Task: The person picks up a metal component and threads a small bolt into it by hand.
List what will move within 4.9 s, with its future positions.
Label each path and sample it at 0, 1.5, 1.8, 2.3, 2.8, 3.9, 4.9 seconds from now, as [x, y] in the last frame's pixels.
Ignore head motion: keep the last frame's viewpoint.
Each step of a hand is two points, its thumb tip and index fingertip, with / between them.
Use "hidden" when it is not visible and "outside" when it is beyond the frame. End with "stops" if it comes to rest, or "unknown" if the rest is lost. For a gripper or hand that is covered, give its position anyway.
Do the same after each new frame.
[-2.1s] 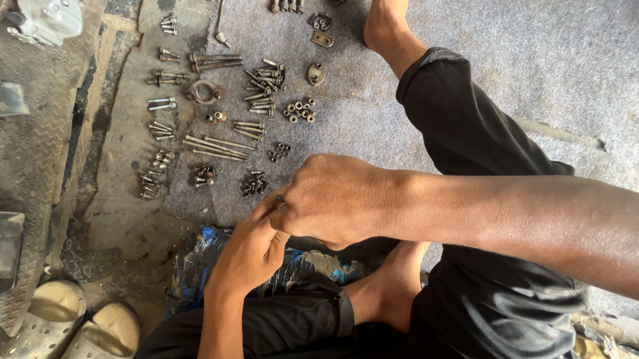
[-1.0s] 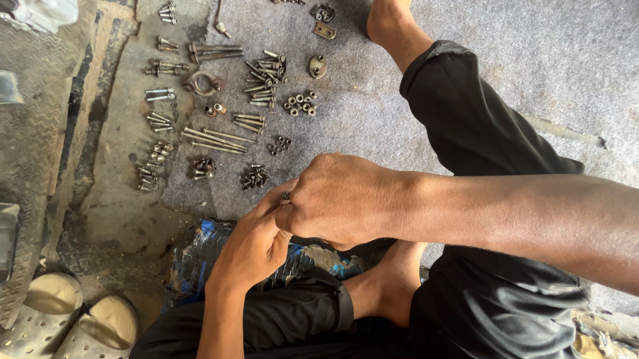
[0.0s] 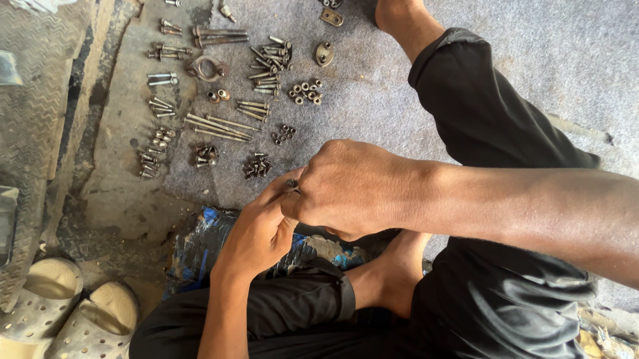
metal rocker arm assembly: [293, 185] [327, 173] [331, 173] [330, 172] [329, 173] [320, 171] hidden
left hand: [303, 207]/[304, 198] [277, 179]/[278, 165] [280, 180]/[284, 165] [283, 181]/[287, 173] [283, 183]/[287, 175] [322, 195]/[323, 174] [305, 204]/[306, 189]
right hand: [322, 205]/[308, 196] [351, 200]/[338, 185] [352, 202]/[342, 184] [348, 205]/[338, 181] [346, 205]/[337, 183] [344, 189]/[340, 182] [332, 206]/[335, 203]

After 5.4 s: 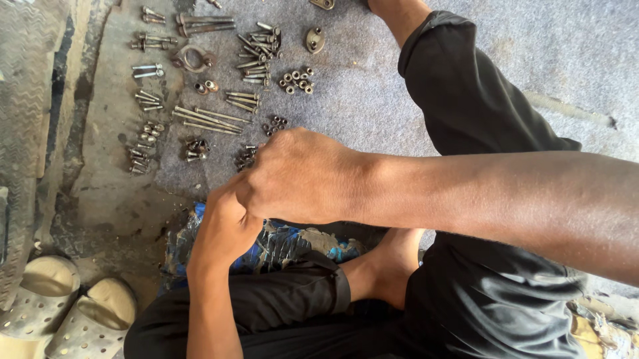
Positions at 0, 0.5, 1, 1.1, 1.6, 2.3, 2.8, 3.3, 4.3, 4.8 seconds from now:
right hand: [280, 193]/[279, 189] [281, 195]/[290, 192] [278, 193]/[290, 192] [277, 193]/[287, 193] [273, 193]/[272, 191] [272, 192]/[280, 188] [264, 185]/[269, 183] [264, 180]/[270, 178] [262, 178]/[273, 178] [268, 184]/[281, 182]

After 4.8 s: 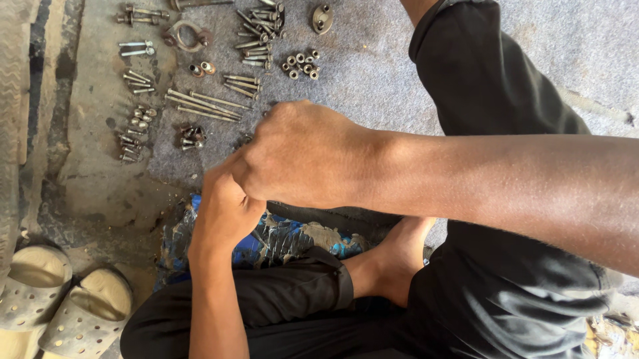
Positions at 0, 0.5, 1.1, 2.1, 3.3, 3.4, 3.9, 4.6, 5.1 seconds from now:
metal rocker arm assembly: hidden [267, 156] [277, 159] [312, 148] [295, 134] [295, 132] [298, 150] [292, 143] [300, 133]
pair of thin steel push rods: hidden hidden hidden [158, 223] [235, 174] [240, 171] [210, 208] [328, 196] [328, 196]
left hand: [264, 173]/[264, 159] [268, 175]/[270, 156] [276, 176]/[277, 159] [262, 174]/[258, 168] [283, 152]/[281, 137] [288, 147]/[286, 135] [326, 129]/[315, 124] [247, 184]/[240, 179] [255, 207]/[263, 195]
right hand: [277, 168]/[291, 167] [292, 171]/[280, 162] [299, 175]/[264, 158] [336, 174]/[298, 140] [320, 160]/[284, 126] [319, 158]/[276, 123] [329, 173]/[275, 130] [318, 166]/[294, 131] [318, 177]/[289, 134]

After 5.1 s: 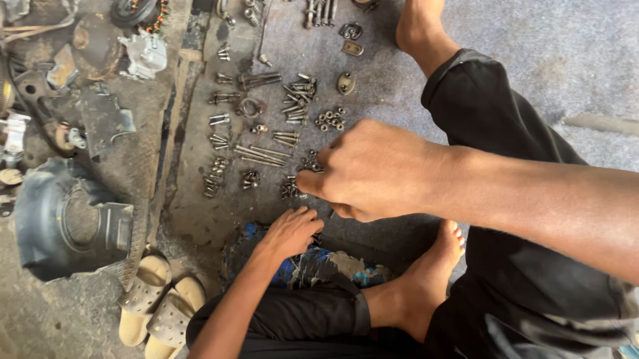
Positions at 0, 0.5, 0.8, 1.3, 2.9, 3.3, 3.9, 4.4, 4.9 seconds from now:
metal rocker arm assembly: [324, 173] [330, 166] [368, 130] [384, 116] hidden [281, 184] [226, 154] [233, 150] [242, 148]
pair of thin steel push rods: [323, 209] [323, 209] [323, 209] [323, 209] hidden hidden [380, 178] [386, 168] [375, 176]
small steel bolt: [309, 237] [312, 229] [292, 200] [256, 42] hidden hidden [123, 149] stops
left hand: [308, 239]/[315, 229] [314, 234]/[314, 226] [295, 201]/[293, 195] [254, 48]/[254, 45] [311, 24]/[294, 3] [283, 203]/[275, 163] [221, 166]/[233, 146] [226, 160]/[240, 141] [235, 156]/[249, 140]
right hand: [337, 204]/[316, 174] [354, 178]/[336, 152] [380, 149]/[373, 125] [402, 135]/[388, 115] unknown

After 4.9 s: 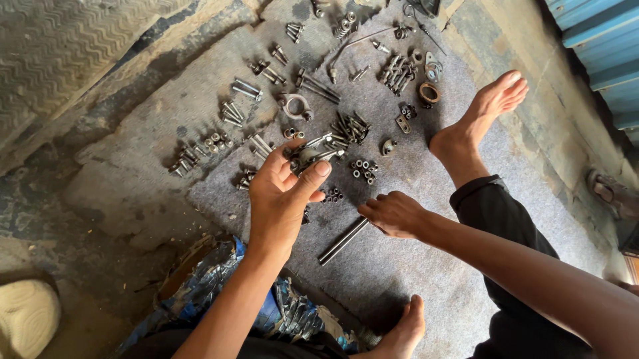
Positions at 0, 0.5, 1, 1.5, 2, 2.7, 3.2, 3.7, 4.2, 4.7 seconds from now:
metal rocker arm assembly: [315, 155] [310, 151] [306, 148] [298, 139] [299, 147] [324, 159] [332, 166] [357, 191] [364, 195] [377, 194]
pair of thin steel push rods: [346, 238] [345, 241] [420, 117] [387, 104] [385, 105] [375, 95] [376, 91] [370, 55] stops
left hand: [324, 165]/[308, 144] [320, 164]/[306, 143] [314, 157]/[301, 138] [305, 146]/[293, 137] [308, 152]/[295, 142] [326, 162]/[319, 159] [329, 165]/[330, 170] [337, 166]/[368, 182] [342, 169]/[382, 196] [348, 167]/[388, 212]
right hand: [372, 223]/[372, 213] [377, 226]/[384, 225] [440, 149]/[437, 145] [411, 129]/[411, 128] [413, 126]/[411, 123] [399, 121]/[398, 114] [404, 113]/[403, 112] [392, 212]/[379, 180] [397, 192]/[397, 185] [408, 174]/[399, 182]

